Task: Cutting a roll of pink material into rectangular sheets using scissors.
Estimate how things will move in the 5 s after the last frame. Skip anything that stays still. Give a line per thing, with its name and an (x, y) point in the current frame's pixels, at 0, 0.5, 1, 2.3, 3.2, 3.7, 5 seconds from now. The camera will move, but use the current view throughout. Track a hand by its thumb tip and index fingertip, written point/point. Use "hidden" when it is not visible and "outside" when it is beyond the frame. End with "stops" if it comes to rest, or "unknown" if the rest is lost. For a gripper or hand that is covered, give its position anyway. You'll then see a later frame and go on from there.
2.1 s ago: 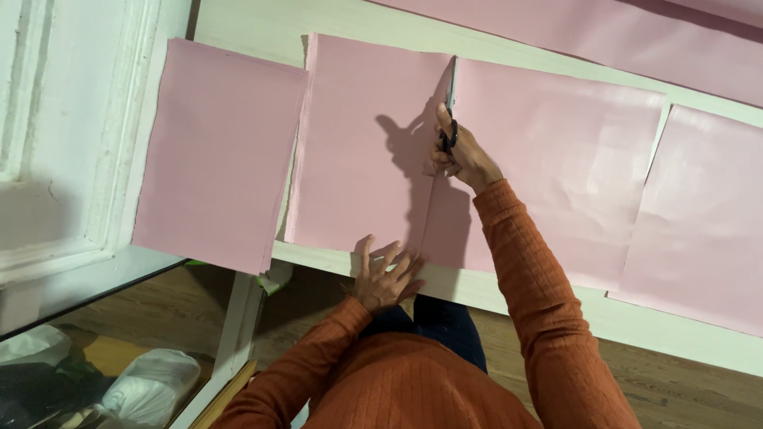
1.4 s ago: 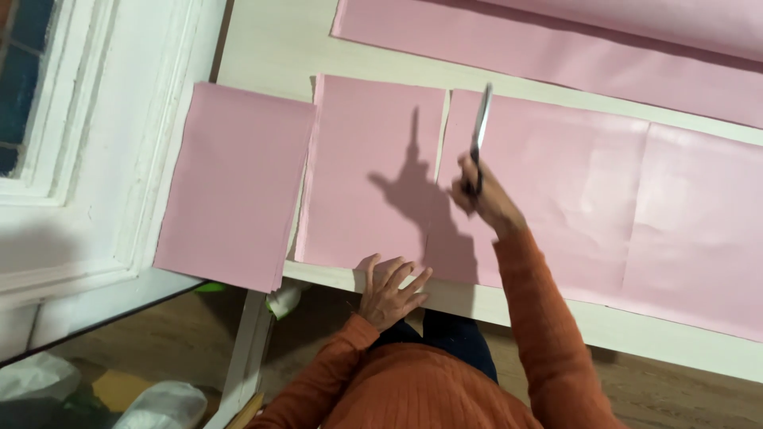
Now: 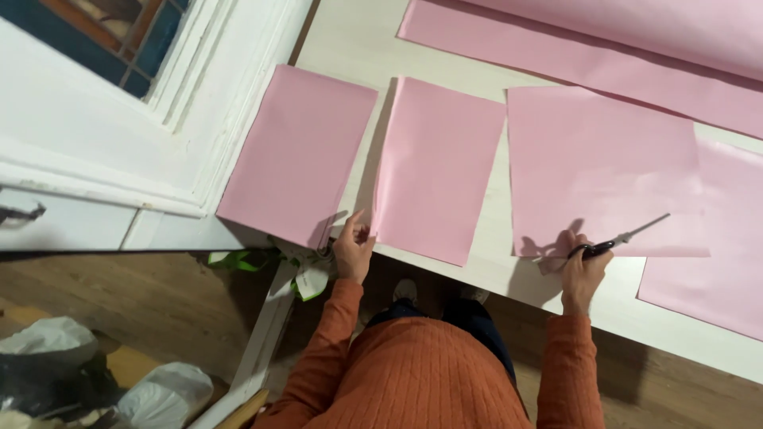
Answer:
black-handled scissors: (618, 241) (622, 250) (543, 243) (704, 297) (732, 261) outside (633, 225)
rectangular pink sheet: (439, 170) (364, 184) (343, 149) (341, 92) (341, 92) (341, 92) (438, 138)
square pink sheets: (606, 175) (637, 192) (592, 189) (622, 185) (571, 183) outside outside
square pink sheets: (715, 256) (715, 256) (715, 256) (715, 256) outside outside hidden
left hand: (374, 233)/(363, 212) (305, 136)/(296, 150) (417, 91)/(418, 92) (532, 189)/(513, 153) (489, 197)/(484, 179) (637, 239)/(648, 195) (455, 227)/(468, 191)
right hand: (579, 236)/(589, 241) (582, 253)/(599, 252) (511, 250)/(549, 242) (656, 288)/(679, 287) (756, 256)/(707, 258) outside (658, 247)/(603, 235)

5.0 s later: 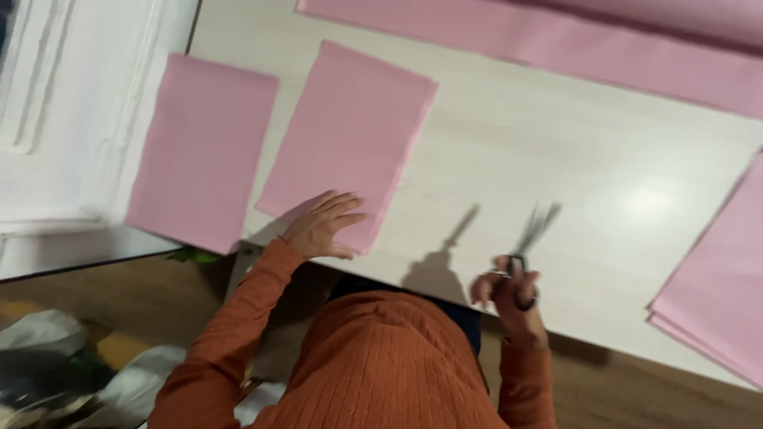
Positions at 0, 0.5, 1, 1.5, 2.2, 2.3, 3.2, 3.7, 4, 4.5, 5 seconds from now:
black-handled scissors: (525, 250) (400, 292) (390, 263) (389, 261) (391, 258) (391, 258) (394, 254) (400, 256) (400, 255) (403, 253) (407, 251)
rectangular pink sheet: (348, 145) (357, 135) (364, 149) (365, 150) (365, 153) (368, 154) (366, 156) (363, 158) (365, 159) (367, 164) (366, 171)
left hand: (353, 260)/(365, 219) (386, 232)/(385, 232) (391, 230)/(387, 234) (390, 232)/(387, 235) (383, 248)/(386, 246) (384, 249)/(386, 248) (381, 255)/(387, 249) (383, 256)/(387, 251) (382, 256)/(387, 251) (384, 257)/(379, 258) (383, 269)/(379, 270)
right hand: (546, 276)/(498, 260) (384, 307)/(391, 304) (369, 276)/(366, 283) (370, 274)/(369, 285) (370, 275)/(368, 279) (373, 271)/(367, 280) (377, 267)/(372, 279) (384, 270)/(378, 264) (383, 268)/(381, 260) (387, 264)/(383, 268) (393, 263)/(389, 267)

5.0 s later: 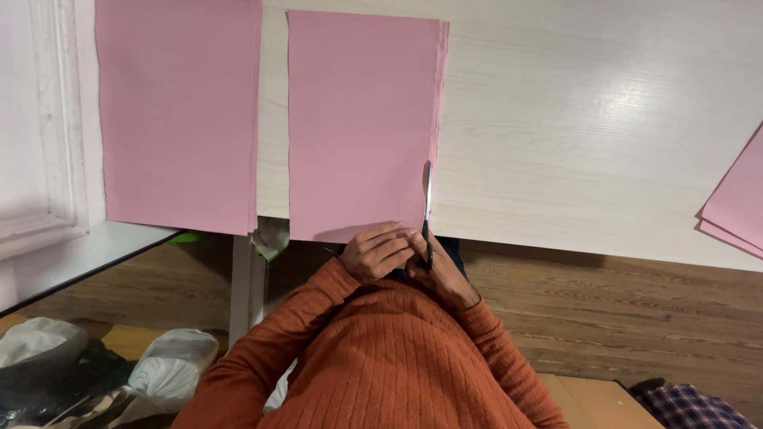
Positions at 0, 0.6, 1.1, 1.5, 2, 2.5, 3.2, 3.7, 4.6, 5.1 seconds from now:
black-handled scissors: (427, 216) (431, 210) (427, 203) (424, 196) (421, 189) (413, 184) (407, 175) (405, 160) (403, 138) (401, 126)
rectangular pink sheet: (364, 130) (362, 139) (358, 144) (352, 150) (347, 158) (335, 166) (336, 174) stops
left hand: (417, 251)/(411, 251) (413, 256)/(414, 254) (412, 262)/(412, 258) (412, 265)/(412, 260) (407, 270)/(408, 264) (398, 279)/(399, 272) (396, 271)/(400, 272) (396, 272)/(402, 273) (395, 280)/(400, 276) (397, 283)/(395, 276)
right hand: (416, 233)/(408, 234) (419, 230)/(417, 224) (414, 226)/(410, 214) (411, 210)/(411, 197) (410, 199)/(407, 198) (401, 196)/(399, 194) (398, 187)/(389, 192) (394, 173)/(387, 168) (395, 150)/(388, 165) (395, 135)/(396, 160)

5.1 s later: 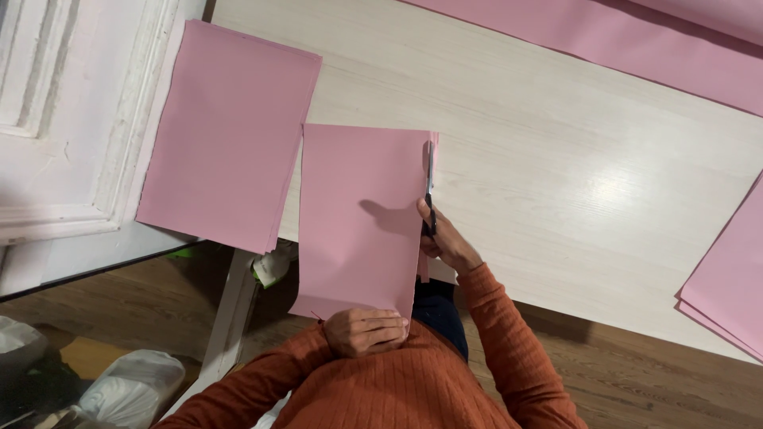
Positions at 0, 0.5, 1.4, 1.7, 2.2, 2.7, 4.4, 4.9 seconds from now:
black-handled scissors: (429, 192) (434, 185) (502, 126) (524, 111) (522, 134) (510, 139) outside outside
rectangular pink sheet: (361, 224) (365, 226) (368, 205) (314, 164) (163, 101) (224, 127) hidden outside
thin pink strip: (426, 268) (426, 268) (468, 188) (482, 166) (471, 160) stops
left hand: (401, 337)/(401, 330) (403, 341)/(403, 333) (388, 280)/(388, 274) (249, 98)/(247, 118) (286, 219)/(298, 213) (229, 237)/(195, 250) outside outside
right hand: (424, 200)/(417, 220) (430, 191)/(417, 210) (468, 129)/(476, 139) (482, 130)/(502, 118) (494, 149)/(514, 141) (494, 157)/(514, 143) (604, 195)/(611, 191) unknown

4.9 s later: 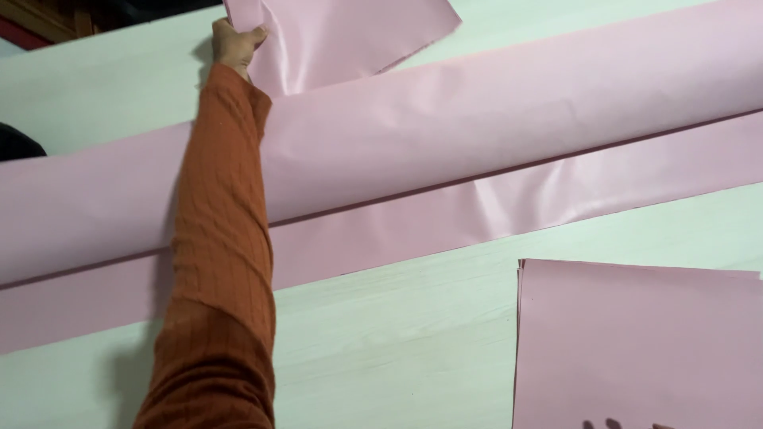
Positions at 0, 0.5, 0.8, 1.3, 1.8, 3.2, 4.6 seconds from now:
rectangular pink sheet: (346, 42) (336, 78) (336, 78) (336, 78) (336, 78) (336, 78) hidden
square pink sheets: (640, 348) (640, 348) (640, 348) (605, 354) (604, 367) outside outside
roll of pink material: (381, 137) (381, 137) (395, 157) (372, 234) (343, 236) outside outside
left hand: (263, 32)/(250, 20) (345, 66)/(304, 76) (387, 145)/(336, 146) (399, 291)/(378, 252) (406, 305)/(396, 259) outside outside

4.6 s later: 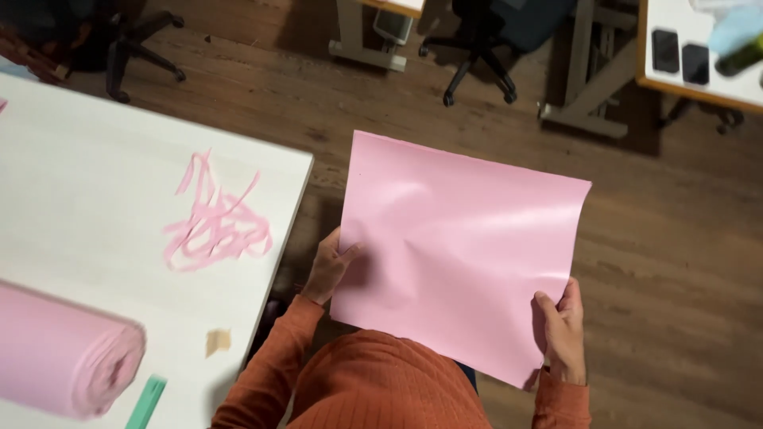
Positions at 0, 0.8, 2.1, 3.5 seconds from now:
square pink sheets: (455, 253) (319, 154) (247, 161) (232, 173)
left hand: (362, 248)/(364, 233) (246, 179)/(246, 171) (221, 235)/(219, 247) (164, 177)/(156, 156)
right hand: (538, 299)/(545, 277) (383, 144)/(386, 126) (279, 113)/(281, 98) (287, 195)/(299, 179)

